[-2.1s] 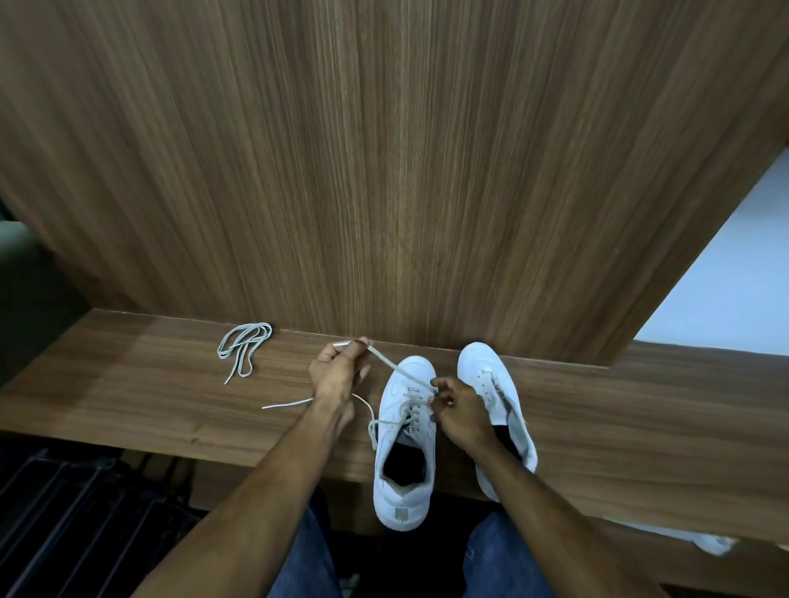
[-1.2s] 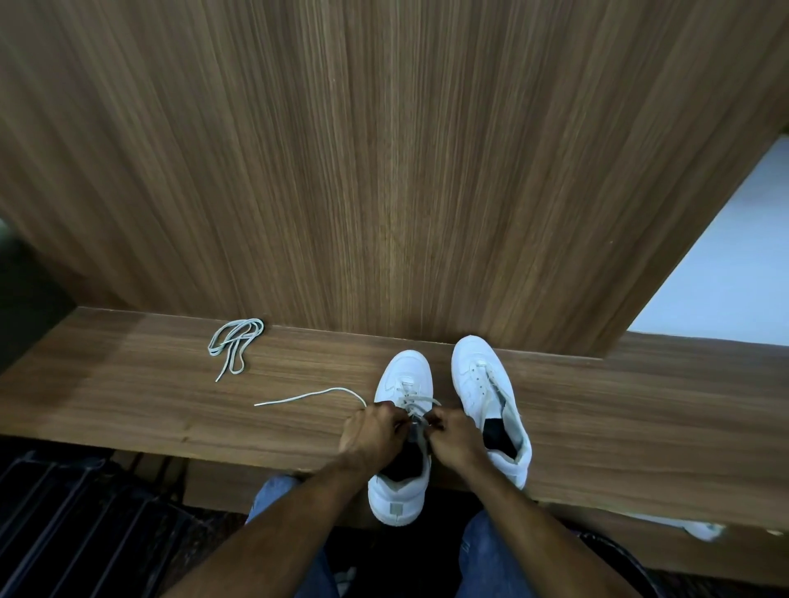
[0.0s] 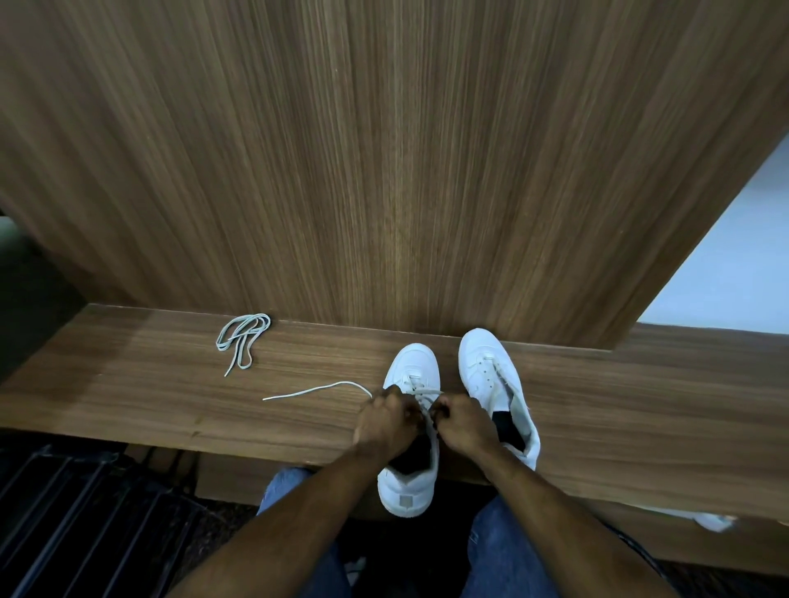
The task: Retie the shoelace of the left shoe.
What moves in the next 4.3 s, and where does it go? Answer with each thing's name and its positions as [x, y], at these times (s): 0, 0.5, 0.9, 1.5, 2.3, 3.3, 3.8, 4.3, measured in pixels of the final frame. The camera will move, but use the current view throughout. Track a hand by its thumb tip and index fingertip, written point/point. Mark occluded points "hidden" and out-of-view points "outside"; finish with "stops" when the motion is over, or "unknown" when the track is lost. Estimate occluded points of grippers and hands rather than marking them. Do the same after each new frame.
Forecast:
white sneaker: [409, 430] [435, 419] [417, 425] [409, 430] [417, 435] stops
white shoelace: [394, 395] [427, 391] [430, 391] [412, 399] [415, 405] [431, 335] [437, 335] [445, 326]
left hand: [414, 413]/[414, 406] [447, 427]/[425, 406] [411, 413]/[396, 411] [399, 411]/[385, 417] [385, 407]/[374, 409] [472, 246]/[451, 291] [480, 248]/[464, 284] [445, 259]/[442, 239]
right hand: [438, 412]/[430, 419] [468, 354]/[459, 363] [515, 308]/[506, 301] [461, 374]/[442, 374] [467, 421]/[459, 416] [438, 322]/[429, 365] [457, 308]/[449, 317] [447, 284]/[438, 309]

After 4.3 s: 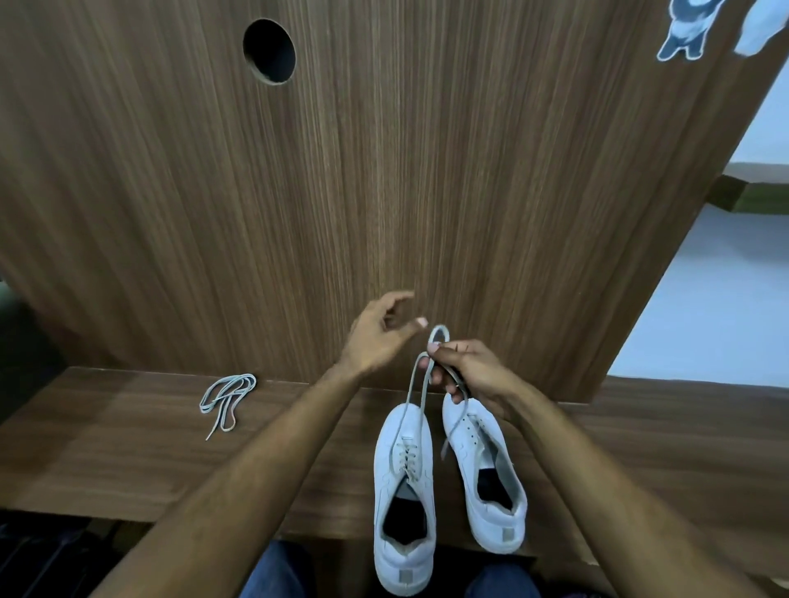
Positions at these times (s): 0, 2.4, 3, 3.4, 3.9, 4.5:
white shoelace: [425, 382] [405, 456] [412, 465] [423, 433] [423, 430] [411, 432]
left hand: [423, 320]/[420, 303] [376, 417]/[376, 434] [388, 433]/[403, 447] [444, 461]/[442, 448] [442, 452]/[442, 455] [420, 437]/[426, 468]
right hand: [425, 343]/[418, 366] [437, 416]/[433, 424] [438, 425]/[439, 428] [422, 389]/[418, 391] [424, 388]/[416, 382] [432, 424]/[416, 408]

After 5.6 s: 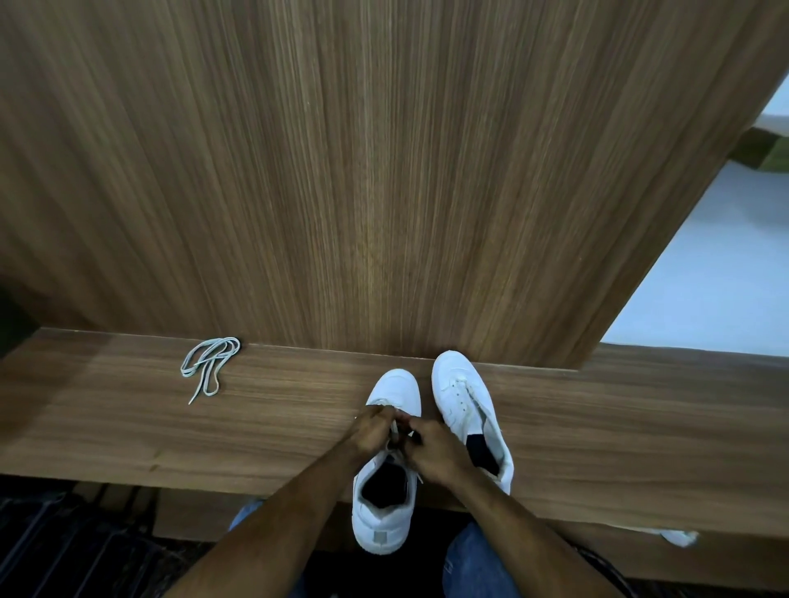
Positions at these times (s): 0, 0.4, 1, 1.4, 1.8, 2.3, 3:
left hand: [392, 412]/[410, 427] [393, 440]/[391, 442] [388, 436]/[390, 431] [386, 432]/[388, 424] [391, 433]/[395, 429] [413, 429]/[383, 450] [384, 432]/[385, 440]
right hand: [390, 435]/[384, 416] [406, 436]/[403, 448] [396, 440]/[385, 440] [401, 446]/[391, 446] [406, 440]/[400, 438] [411, 432]/[393, 439] [406, 438]/[397, 447]

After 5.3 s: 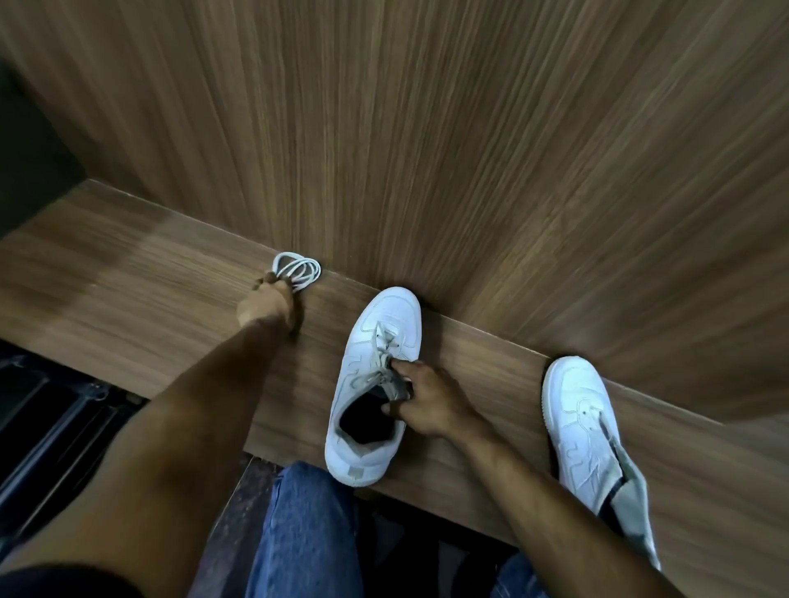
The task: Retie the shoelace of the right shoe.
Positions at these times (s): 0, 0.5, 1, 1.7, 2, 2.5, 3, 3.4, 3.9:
white sneaker: [375, 386] [389, 415] [493, 510] stops
white sneaker: [597, 454] [597, 454] [596, 484] [534, 489] [581, 540] stops
white shoelace: hidden [329, 352] [532, 387] [554, 455] [673, 445] [679, 490] [758, 527] [751, 521] [721, 461]
right hand: [382, 407]/[385, 359] [384, 410]/[390, 369] [566, 446]/[579, 408] [522, 446]/[527, 427] [626, 398]/[632, 396] [605, 431]/[612, 411] [702, 465]/[692, 471] [728, 424]/[717, 425] outside

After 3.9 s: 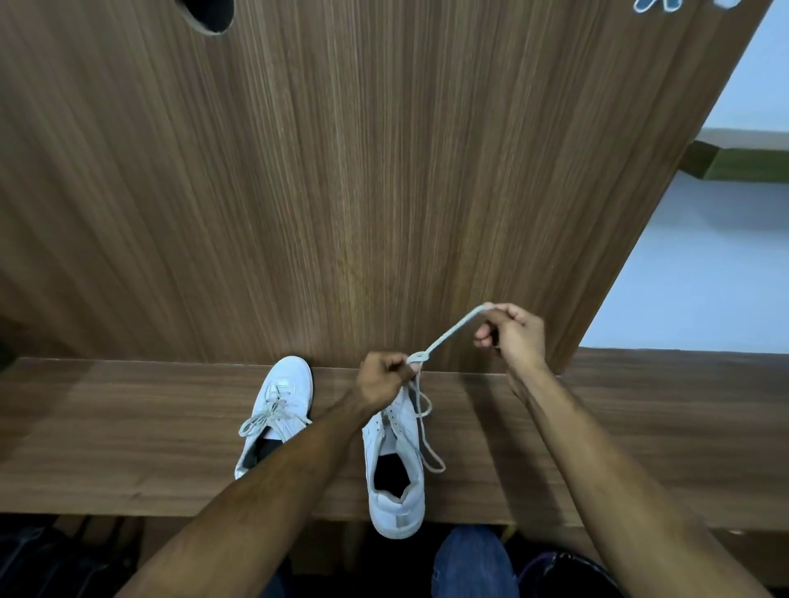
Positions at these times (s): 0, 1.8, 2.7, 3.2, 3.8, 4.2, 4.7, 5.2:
white sneaker: [394, 456] [394, 456] [394, 456] [394, 456] [394, 456] [392, 450] [381, 487] [382, 487]
white shoelace: [423, 364] [417, 416] [465, 403] [456, 403] [431, 406] [468, 424] [480, 427] [481, 426]
left hand: [417, 366]/[420, 377] [368, 321]/[381, 324] [343, 306]/[356, 307] [314, 304]/[323, 305] [396, 387]/[399, 374] [375, 437]/[376, 410] [364, 469]/[382, 443] [381, 446]/[387, 447]
right hand: [486, 311]/[480, 313] [493, 405]/[500, 397] [519, 411]/[506, 415] [552, 420]/[538, 427] [427, 396]/[421, 402] [494, 389]/[481, 374] [420, 438]/[410, 432] [405, 438]/[399, 435]

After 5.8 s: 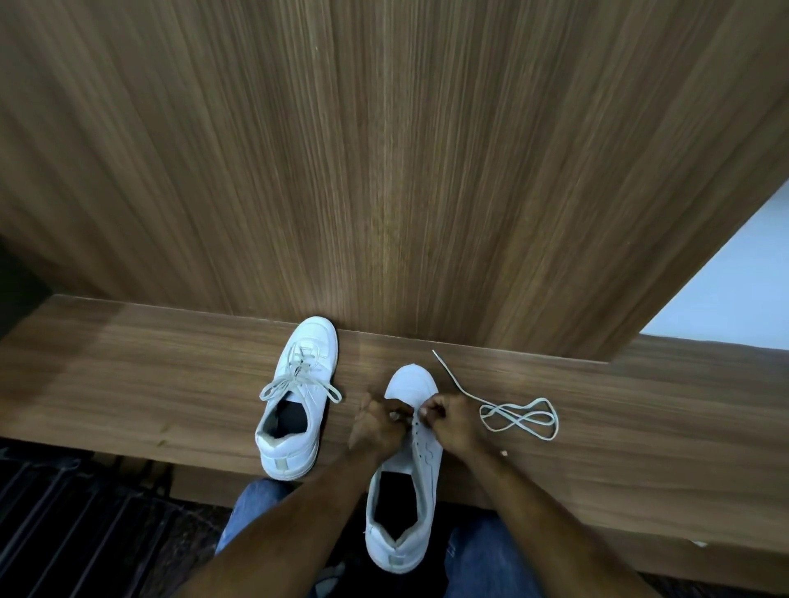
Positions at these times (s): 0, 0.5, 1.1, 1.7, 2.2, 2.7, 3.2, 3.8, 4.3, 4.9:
white shoelace: [513, 414] [514, 414] [513, 415] [512, 415] [512, 416] [511, 416] [511, 415] [498, 415] [504, 415] [431, 390]
left hand: [399, 420]/[412, 415] [405, 419]/[414, 411] [388, 402]/[392, 404] [390, 414]/[390, 423] [381, 417]/[390, 421] [387, 413]/[393, 423] [388, 404]/[378, 412] [364, 342]/[374, 347] [398, 376]/[398, 381] [382, 376]/[377, 361]
right hand: [427, 414]/[419, 420] [430, 413]/[420, 405] [407, 417]/[405, 404] [410, 412]/[410, 415] [404, 414]/[404, 412] [403, 407]/[406, 407] [400, 414]/[408, 416] [393, 435]/[403, 425] [398, 437]/[405, 427] [395, 439]/[406, 433]

